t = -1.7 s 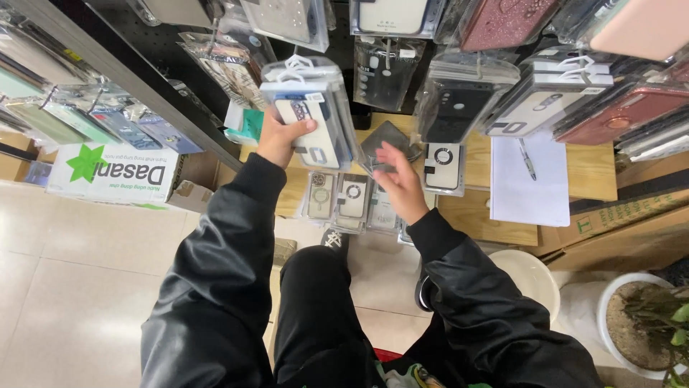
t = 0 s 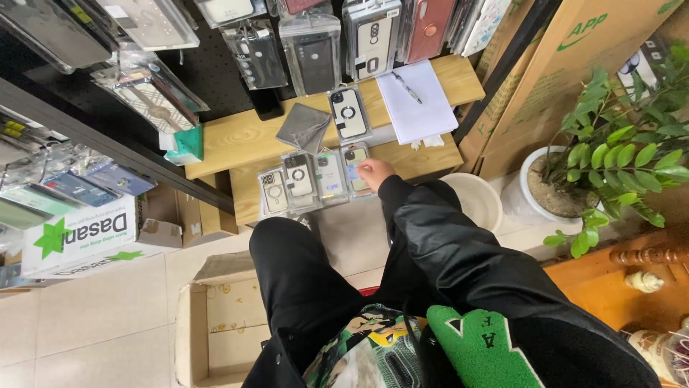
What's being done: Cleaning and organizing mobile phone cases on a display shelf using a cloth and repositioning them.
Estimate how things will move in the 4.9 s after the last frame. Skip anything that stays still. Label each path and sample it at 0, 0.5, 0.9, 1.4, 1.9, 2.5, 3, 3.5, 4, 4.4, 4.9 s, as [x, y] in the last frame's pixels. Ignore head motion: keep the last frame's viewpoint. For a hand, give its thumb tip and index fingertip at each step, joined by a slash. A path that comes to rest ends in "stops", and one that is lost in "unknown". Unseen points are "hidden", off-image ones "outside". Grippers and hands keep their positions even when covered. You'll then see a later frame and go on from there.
bunch of bagged plaid and pink cases: [149, 97] [149, 97] [149, 97] [149, 97] [149, 97] [149, 97] [147, 101] [146, 115] [155, 119] [166, 114] [157, 102]
right hand: [357, 171]/[357, 168] [355, 173]/[355, 170] [354, 176]/[353, 173] [356, 143]/[372, 150] [354, 139]/[356, 148] [391, 153]/[384, 155] [379, 164]/[372, 168] [372, 169]/[368, 171] [370, 171]/[366, 174] [371, 174]/[366, 176] [367, 175]/[362, 179]

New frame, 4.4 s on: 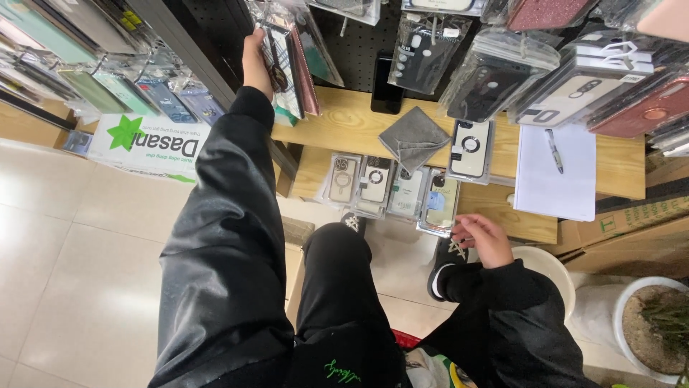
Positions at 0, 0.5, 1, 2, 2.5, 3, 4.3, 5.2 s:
bunch of bagged plaid and pink cases: [285, 65] [285, 51] [289, 44] stops
boxed clear case with black ring: [469, 148] [469, 148] [469, 148] [429, 177] [425, 178] [415, 176] [369, 160] [384, 164]
white plastic hang tab: hidden hidden hidden hidden [416, 124] [402, 125] [342, 114] [362, 118]
left hand: [259, 33]/[273, 28] [259, 29]/[270, 31] [317, 98]/[292, 86] [415, 159]/[445, 159] [411, 167]/[436, 159] [405, 163]/[423, 158] [350, 141]/[377, 133] [376, 148]/[375, 140]
right hand: [463, 221]/[454, 218] [458, 221]/[449, 220] [462, 183]/[470, 180] [444, 188]/[445, 188] [476, 93]/[528, 79] [460, 105]/[511, 84] [466, 144]/[503, 126] [424, 148]/[442, 165]

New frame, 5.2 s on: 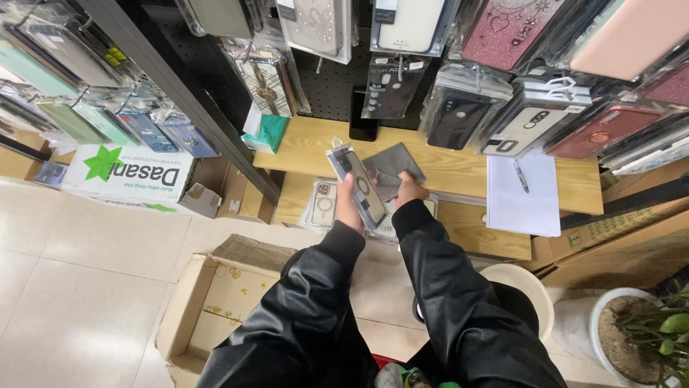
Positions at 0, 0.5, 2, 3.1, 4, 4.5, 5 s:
gray cleaning cloth: [393, 169] [428, 192] [431, 202] [398, 228] [444, 229] [429, 223] [427, 227]
boxed clear case with black ring: [360, 185] [369, 186] [408, 234] [390, 202] [416, 211] [411, 208] [382, 196]
white plastic hang tab: [337, 143] [358, 136] hidden [393, 157] hidden hidden [373, 152]
left hand: [352, 171]/[351, 164] [358, 172]/[373, 165] [417, 188]/[430, 193] [374, 170]/[394, 172] [434, 235]/[407, 170] [423, 243]/[402, 175] [365, 167]/[370, 169]
right hand: [398, 170]/[416, 185] [426, 198]/[429, 190] [428, 214]/[432, 181] [374, 248]/[371, 218] [450, 213]/[443, 207] [432, 205]/[418, 208] [447, 205]/[438, 211]

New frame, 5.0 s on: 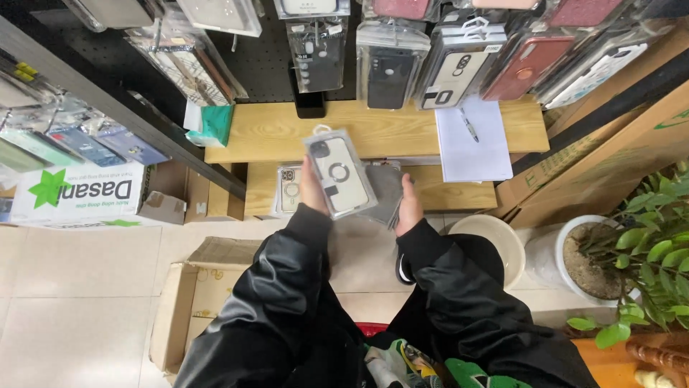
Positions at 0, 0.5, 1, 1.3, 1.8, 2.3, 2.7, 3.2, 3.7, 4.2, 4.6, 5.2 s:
gray cleaning cloth: [383, 194] [390, 193] [415, 161] [409, 145] stops
boxed clear case with black ring: [339, 172] [362, 153] [361, 181] [369, 183] [374, 192] [367, 207] [358, 215] [365, 217] [369, 215] [377, 200] [383, 189] [385, 187]
white plastic hang tab: [322, 130] [360, 112] [363, 137] [373, 137] [386, 139] [379, 157] [378, 167] [381, 168] [386, 169] [384, 166] [386, 173] [386, 174]
left hand: [314, 146]/[324, 148] [352, 152]/[343, 133] [348, 181]/[349, 164] [359, 180]/[350, 147] [361, 174]/[378, 161] [368, 158]/[389, 168] [362, 169]/[387, 162] [366, 174]/[384, 156] [375, 187]/[390, 157] [386, 208]/[385, 155] [398, 215]/[384, 155] [398, 219]/[387, 159]
right hand: [401, 170]/[397, 178] [401, 171]/[404, 180] [435, 141]/[428, 145] [430, 142]/[425, 147] [394, 166]/[407, 139] [385, 178]/[386, 164] [385, 182]/[381, 179] [393, 183]/[384, 176] [403, 171]/[397, 168] [400, 163]/[394, 165] [387, 183]/[389, 163] [391, 193]/[394, 171]

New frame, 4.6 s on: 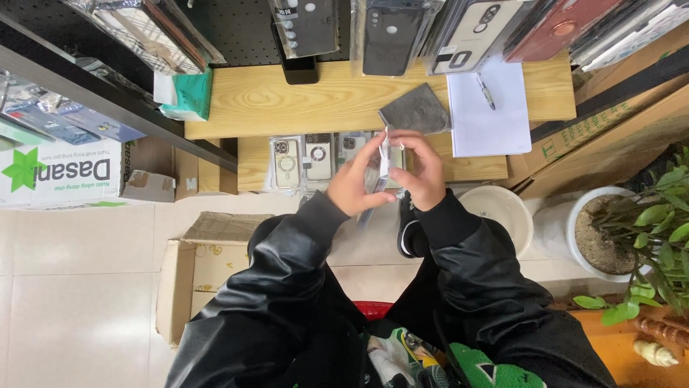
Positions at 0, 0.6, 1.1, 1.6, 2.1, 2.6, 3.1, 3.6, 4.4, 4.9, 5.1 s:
boxed clear case with black ring: [382, 172] [385, 170] [381, 175] [381, 176] [351, 162] [356, 163] [374, 169] [383, 173] [383, 177] [375, 192] [373, 195]
white plastic hang tab: [385, 154] [386, 155] [391, 159] [391, 161] [438, 153] [404, 166] [392, 156] [390, 152] [375, 152] [373, 148] [375, 154]
left hand: [398, 201]/[384, 132] [399, 205]/[387, 138] [396, 215]/[387, 143] [395, 216]/[384, 142] [369, 193]/[347, 120] [366, 190]/[352, 123] [392, 200]/[377, 130] [404, 202]/[379, 128] [377, 169]/[378, 131] [361, 154]/[363, 146] [366, 158]/[370, 150]
right hand: [386, 167]/[389, 143] [391, 177]/[395, 151] [398, 185]/[394, 156] [399, 191]/[393, 153] [465, 164]/[431, 139] [425, 178]/[405, 155] [393, 172]/[393, 151] [388, 169]/[404, 132] [370, 166]/[388, 136] [382, 154]/[387, 143] [379, 158]/[386, 142]

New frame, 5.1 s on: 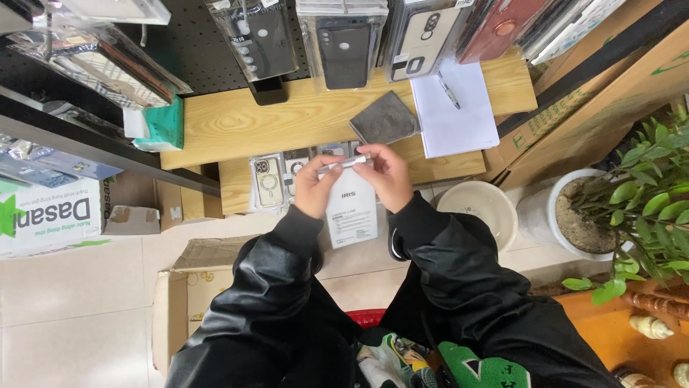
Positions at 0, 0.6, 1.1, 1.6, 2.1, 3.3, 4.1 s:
left hand: [341, 167]/[343, 159] [337, 168]/[339, 166] [332, 169]/[344, 166] [342, 177]/[342, 178] [341, 172]/[343, 174] [349, 189]/[363, 170] [348, 174]/[357, 156]
right hand: [352, 167]/[358, 150] [354, 168]/[355, 161] [363, 173]/[363, 168] [365, 176]/[363, 173] [363, 174]/[363, 171] [371, 166]/[365, 164] [356, 169]/[354, 169]

